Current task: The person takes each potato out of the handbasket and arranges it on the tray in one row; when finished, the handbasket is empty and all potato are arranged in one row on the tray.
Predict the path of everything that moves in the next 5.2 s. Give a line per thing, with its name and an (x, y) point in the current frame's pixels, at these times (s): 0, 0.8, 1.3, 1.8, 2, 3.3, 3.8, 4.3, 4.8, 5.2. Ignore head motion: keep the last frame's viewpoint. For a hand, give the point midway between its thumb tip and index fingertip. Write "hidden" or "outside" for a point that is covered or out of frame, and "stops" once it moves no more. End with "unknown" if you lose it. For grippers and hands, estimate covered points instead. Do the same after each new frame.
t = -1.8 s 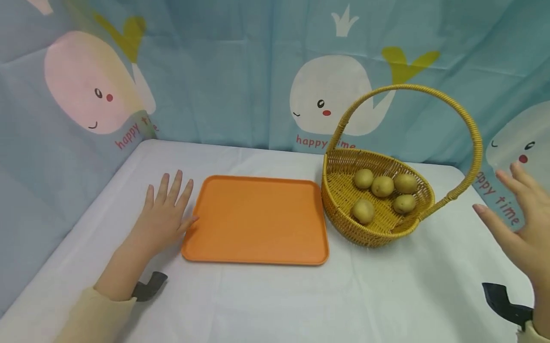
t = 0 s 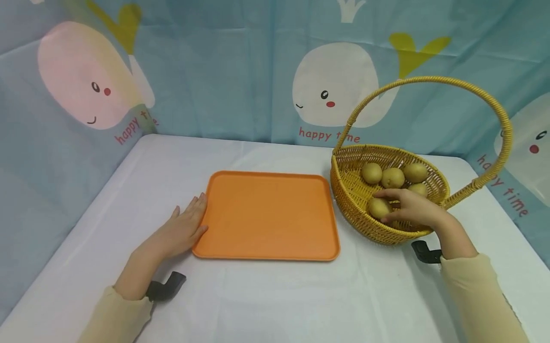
yellow potato: (378, 208) (372, 192) (349, 182) (311, 180) (295, 179) (227, 181) (225, 182) stops
right hand: (373, 209) (366, 193) (343, 183) (304, 181) (288, 181) (218, 179) (220, 180) (215, 181) (219, 179) (232, 168)

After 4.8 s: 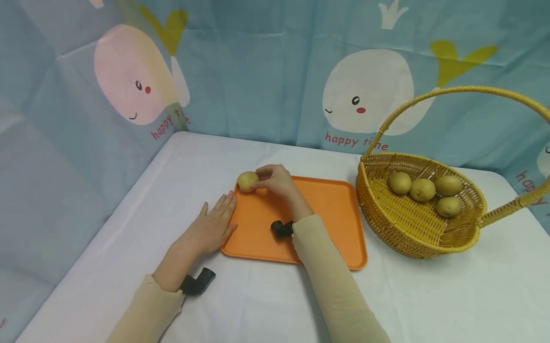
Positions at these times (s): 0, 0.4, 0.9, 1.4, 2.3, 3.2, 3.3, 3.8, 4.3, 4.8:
right hand: (246, 179) (261, 169) (306, 153) (365, 150) (434, 153) (440, 166) (439, 171) (440, 180) (436, 178) (433, 179)

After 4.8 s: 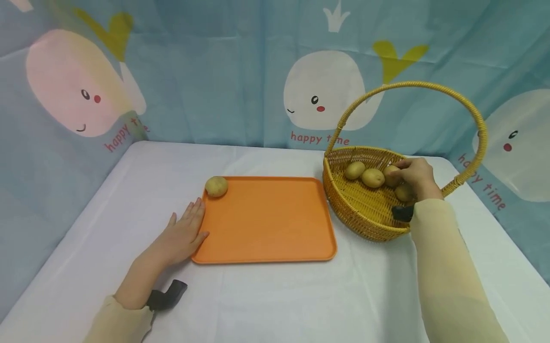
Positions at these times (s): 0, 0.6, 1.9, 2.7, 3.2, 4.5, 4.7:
yellow potato: (393, 175) hidden (325, 149) (245, 163) (236, 183) stops

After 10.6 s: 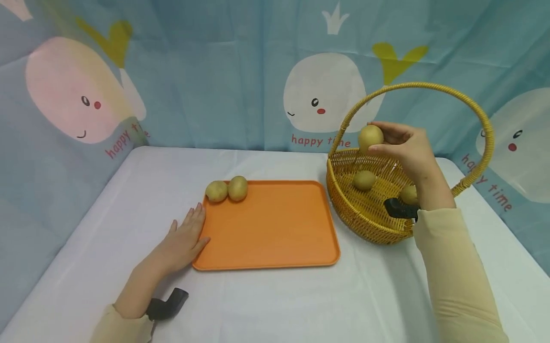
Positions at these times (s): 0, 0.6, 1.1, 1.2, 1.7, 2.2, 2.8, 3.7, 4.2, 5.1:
yellow potato: (370, 139) (335, 141) (286, 159) (278, 165) (258, 189) stops
right hand: (367, 136) (330, 137) (280, 156) (270, 162) (248, 183) (251, 185) (256, 186) (257, 186) (259, 184) (272, 166)

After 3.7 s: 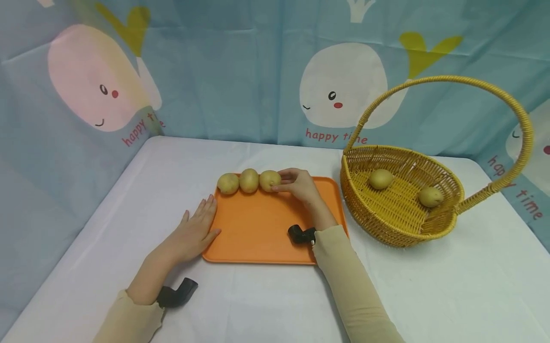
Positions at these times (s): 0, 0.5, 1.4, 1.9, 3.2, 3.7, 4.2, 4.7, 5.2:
yellow potato: (431, 196) (431, 196) (431, 196) (431, 196) (431, 196) (426, 194) (415, 192) (400, 189) (395, 183)
right hand: (269, 181) (271, 179) (285, 161) (319, 145) (418, 162) (423, 184) (406, 181) (392, 185) (389, 179)

